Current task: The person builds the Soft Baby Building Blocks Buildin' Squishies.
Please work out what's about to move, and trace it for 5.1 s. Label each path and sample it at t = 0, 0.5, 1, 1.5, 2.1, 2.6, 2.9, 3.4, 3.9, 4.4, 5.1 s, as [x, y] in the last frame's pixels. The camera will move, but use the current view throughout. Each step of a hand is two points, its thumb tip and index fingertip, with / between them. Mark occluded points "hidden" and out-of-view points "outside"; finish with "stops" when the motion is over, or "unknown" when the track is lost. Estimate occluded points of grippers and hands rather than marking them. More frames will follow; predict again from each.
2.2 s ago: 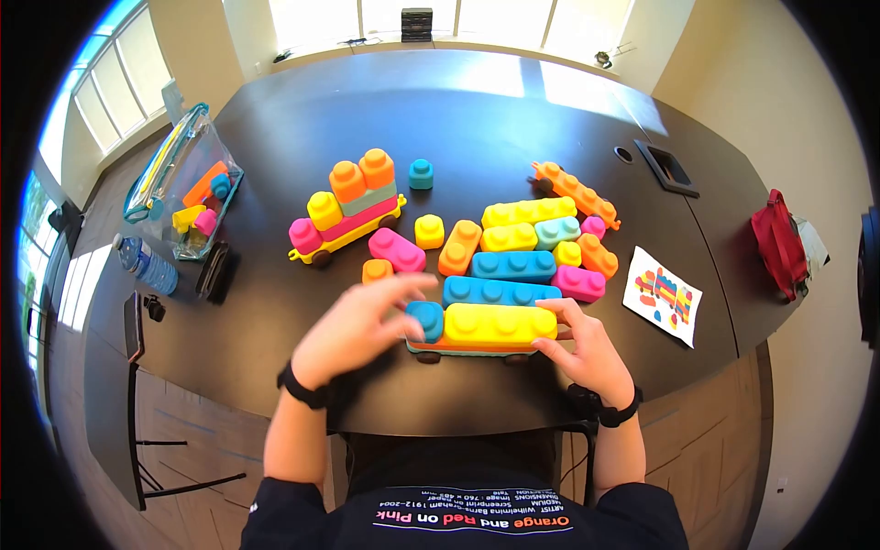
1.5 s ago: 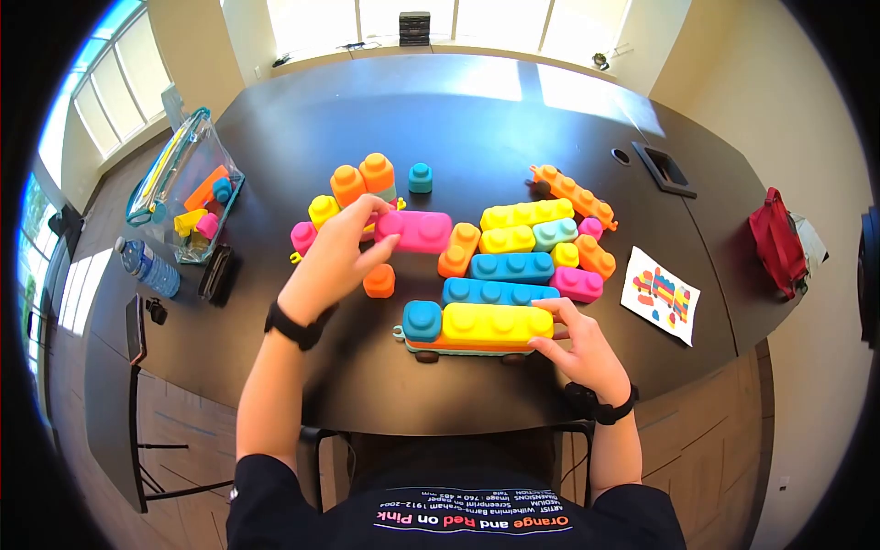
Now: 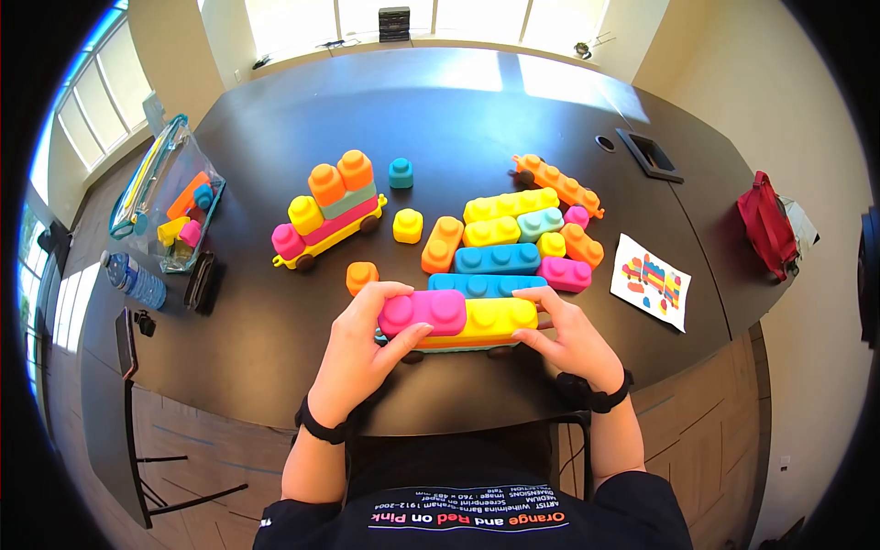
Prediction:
pink two-stud block: [565, 274] [557, 271] [565, 273] [571, 257] [519, 300] [513, 305] [513, 309] [510, 311] [510, 310] [510, 311] [509, 318]
right hand: [512, 331]/[517, 290] [563, 284]/[565, 263] [578, 273]/[585, 260] [588, 260]/[594, 248] [545, 300]/[546, 273] [536, 303]/[540, 275] [527, 312]/[529, 282] [514, 318]/[511, 285] [523, 318]/[524, 278] [522, 319]/[521, 282] [557, 279]/[557, 261]

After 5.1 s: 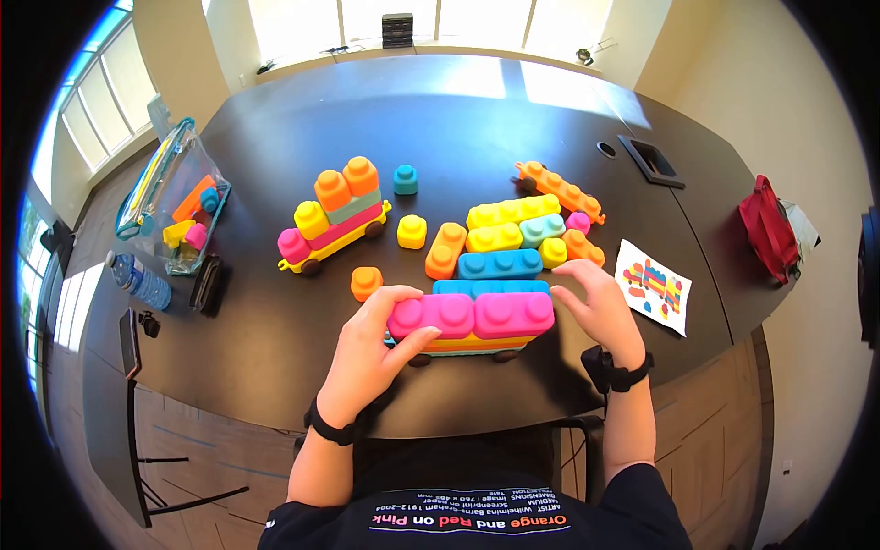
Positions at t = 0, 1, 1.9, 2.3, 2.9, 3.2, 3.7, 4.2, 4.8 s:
pink two-stud block: [513, 315] [513, 315] [503, 332] [503, 333] [504, 332] [504, 332] [504, 332] [504, 332] [493, 332]
blue four-stud block: [491, 286] [476, 303] [476, 306] [471, 307] [471, 303] [471, 304] [474, 306] [479, 307] [462, 308]
orange single-stud block: [366, 283] [366, 283] [366, 283] [366, 283] [367, 284] [368, 269] [401, 293] [402, 292] [383, 296]
right hand: [558, 284]/[559, 266] [552, 292]/[548, 268] [531, 307]/[535, 275] [532, 309]/[537, 274] [534, 308]/[538, 275] [533, 308]/[537, 275] [532, 309]/[537, 275] [533, 309]/[538, 275] [536, 264]/[526, 248]

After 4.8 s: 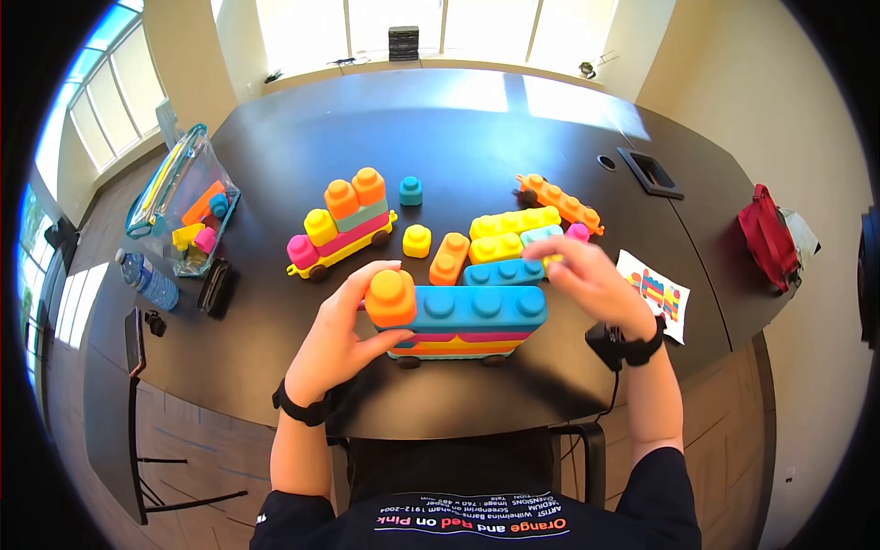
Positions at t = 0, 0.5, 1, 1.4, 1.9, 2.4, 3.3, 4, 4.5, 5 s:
mint wheeled train car with stacked blocks: [457, 349] [428, 344] [424, 341] [422, 339] [428, 337] [433, 337] [433, 323] [436, 264] [427, 164] [429, 194]
pink two-stud block: [430, 338] [404, 337] [400, 334] [400, 334] [415, 332] [417, 332] [410, 313] [419, 231] [414, 131] [414, 166]
pink two-stud block: [494, 335] [467, 335] [465, 334] [465, 332] [477, 331] [478, 331] [472, 313] [481, 250] [472, 150] [470, 177]
blue four-stud block: [465, 308] [432, 302] [426, 299] [423, 296] [433, 293] [439, 294] [436, 278] [460, 214] [451, 116] [446, 149]
orange single-stud block: [390, 298] [358, 300] [358, 299] [358, 297] [374, 296] [374, 296] [371, 275] [429, 175] [417, 84] [413, 123]
yellow single-stud block: [417, 241] [413, 239] [440, 228] [447, 217] [452, 208] stops
teal single-stud block: [410, 191] [410, 191] [410, 191] [410, 191] [420, 197] [497, 195] [507, 203] stops
orange wheeled base: [561, 203] [561, 203] [561, 203] [563, 196] [542, 170] stops
blue three-stud block: [503, 274] [503, 274] [505, 271] [523, 267] [549, 278] stops
yellow single-stud block: [551, 261] [551, 261] [570, 255] hidden hidden hidden [579, 264] stops
orange two-stud block: [448, 258] [448, 258] [463, 251] [483, 241] [503, 239] stops
orange two-stud block: [582, 261] [582, 261] [587, 256] [597, 252] [603, 268] stops
yellow four-stud block: [516, 221] [516, 221] [527, 211] [552, 212] [529, 214] stops
mint two-stud block: [540, 236] [540, 236] [560, 234] [579, 235] stops
pink single-stud block: [577, 232] [577, 232] [584, 230] [598, 233] [607, 234] stops
left hand: [408, 332]/[394, 258] [381, 334]/[361, 261] [379, 333]/[360, 261] [381, 332]/[362, 262] [396, 335]/[381, 260] [396, 338]/[379, 261] [393, 310]/[377, 239] [331, 228]/[329, 182] [303, 233]/[310, 181] unknown
right hand: [535, 270]/[526, 256] [423, 270]/[406, 245] [458, 255]/[442, 239] [462, 233]/[444, 216] [428, 198]/[413, 185] [497, 200]/[492, 196] [504, 272]/[477, 241] [490, 257]/[496, 222] [477, 155]/[485, 132] [475, 178]/[476, 155]

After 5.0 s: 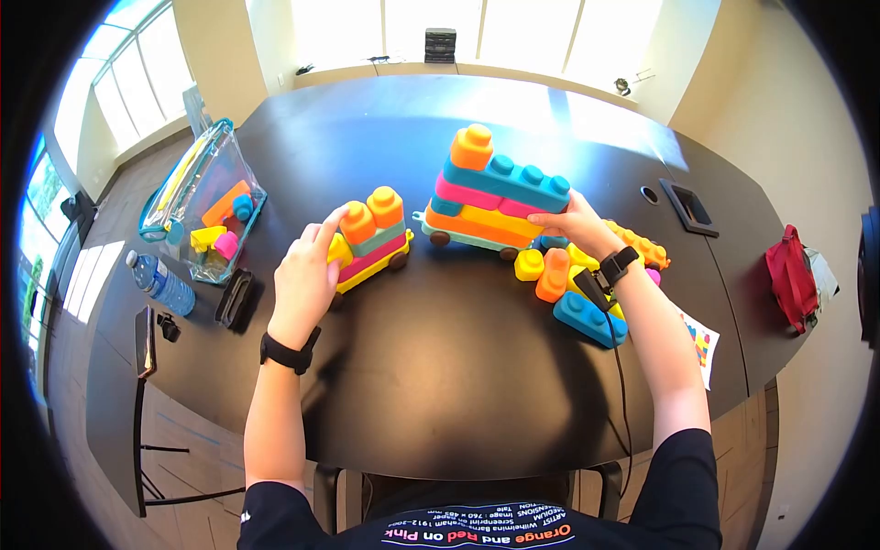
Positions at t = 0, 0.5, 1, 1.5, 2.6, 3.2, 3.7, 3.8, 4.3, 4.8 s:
mint wheeled train car with stacked blocks: [481, 227] [480, 235] [486, 234] [494, 238] [501, 243] stops
pink two-stud block: [467, 194] [458, 208] [462, 208] [472, 210] [478, 218] stops
pink two-stud block: [524, 210] [512, 215] [519, 212] [528, 218] [538, 226] stops
blue four-stud block: [506, 181] [493, 190] [495, 189] [507, 194] [515, 200] stops
orange single-stud block: [472, 147] [449, 160] [450, 164] [462, 164] [466, 171] stops
yellow wheeled train car with stacked blocks: [368, 245] [366, 246] [376, 245] [386, 242] [384, 254] stops
orange wheeled base: [641, 246] [641, 246] [641, 246] [641, 246] [626, 238] [662, 260] [535, 417] [530, 416] [552, 402] [545, 398]
right hand: [529, 212]/[530, 185] [520, 216]/[522, 184] [526, 214]/[523, 180] [537, 224]/[531, 190] [641, 252]/[637, 231] [645, 278]/[646, 235] [536, 399]/[524, 359] [533, 400]/[520, 361] [546, 394]/[546, 354] [542, 391]/[544, 353]

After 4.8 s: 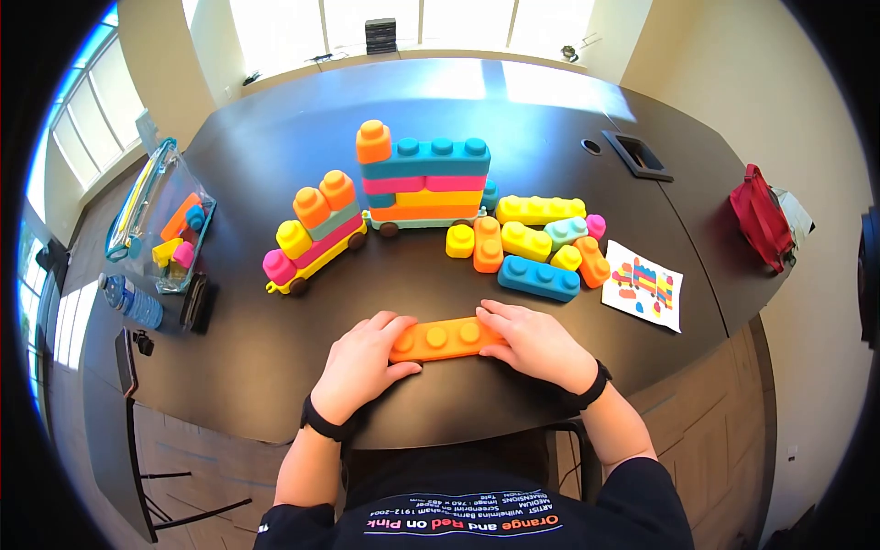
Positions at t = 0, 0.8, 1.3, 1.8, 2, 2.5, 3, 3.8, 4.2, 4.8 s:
blue three-stud block: [539, 278] [552, 271] [447, 326] stops
yellow single-stud block: [567, 258] [567, 258] [567, 258] [567, 258] [567, 258] [567, 258] [570, 255] [509, 325] stops
left hand: [416, 364]/[410, 318] [423, 363]/[415, 314] [418, 354]/[403, 287] [411, 343]/[411, 317] [410, 341]/[410, 314] [418, 340]/[413, 312] [418, 340]/[411, 313] [420, 340]/[413, 315] [417, 341]/[410, 314] [412, 343]/[403, 308]
right hand: [484, 347]/[481, 308] [577, 282]/[587, 265] [484, 331]/[489, 306] [474, 336]/[479, 316] [473, 335]/[481, 315] [513, 299]/[517, 270] [574, 262]/[579, 244] [516, 332]/[509, 306] stops

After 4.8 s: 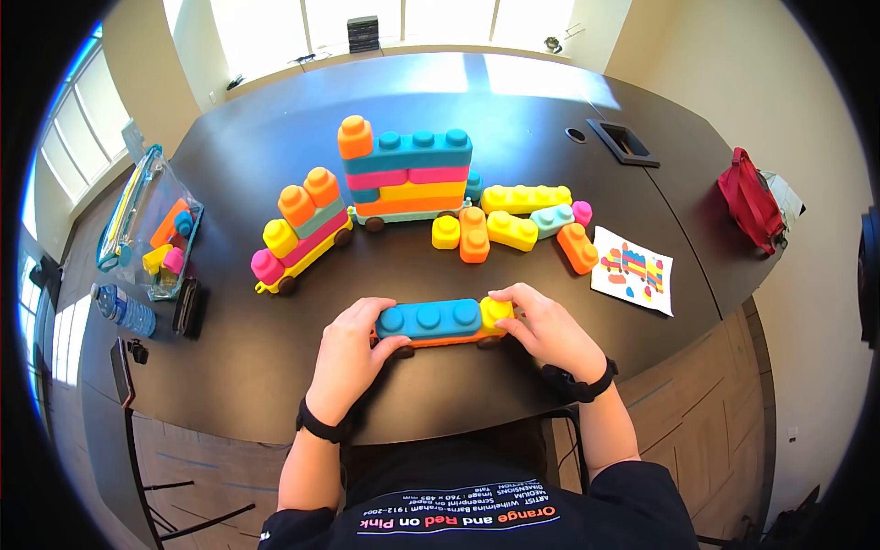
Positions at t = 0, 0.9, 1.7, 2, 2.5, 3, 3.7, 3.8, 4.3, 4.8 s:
blue three-stud block: [429, 319] [426, 316] [426, 331] [426, 335] [430, 335] [431, 337] [453, 321] [452, 322] [437, 334] [438, 334]
orange two-stud block: [473, 234] [472, 235] [414, 305] [409, 312] stops
orange two-stud block: [577, 247] [577, 247] [577, 247] [577, 247] [577, 247] [577, 247] [577, 242] [578, 233] [482, 302] [480, 305]
right hand: [500, 318]/[495, 293] [477, 254]/[488, 236] [447, 306]/[434, 287] [439, 315]/[423, 299] [437, 315]/[423, 301] [440, 316]/[427, 298] [575, 251]/[591, 235] [571, 248]/[586, 228] [507, 314]/[484, 278] [504, 317]/[478, 282]

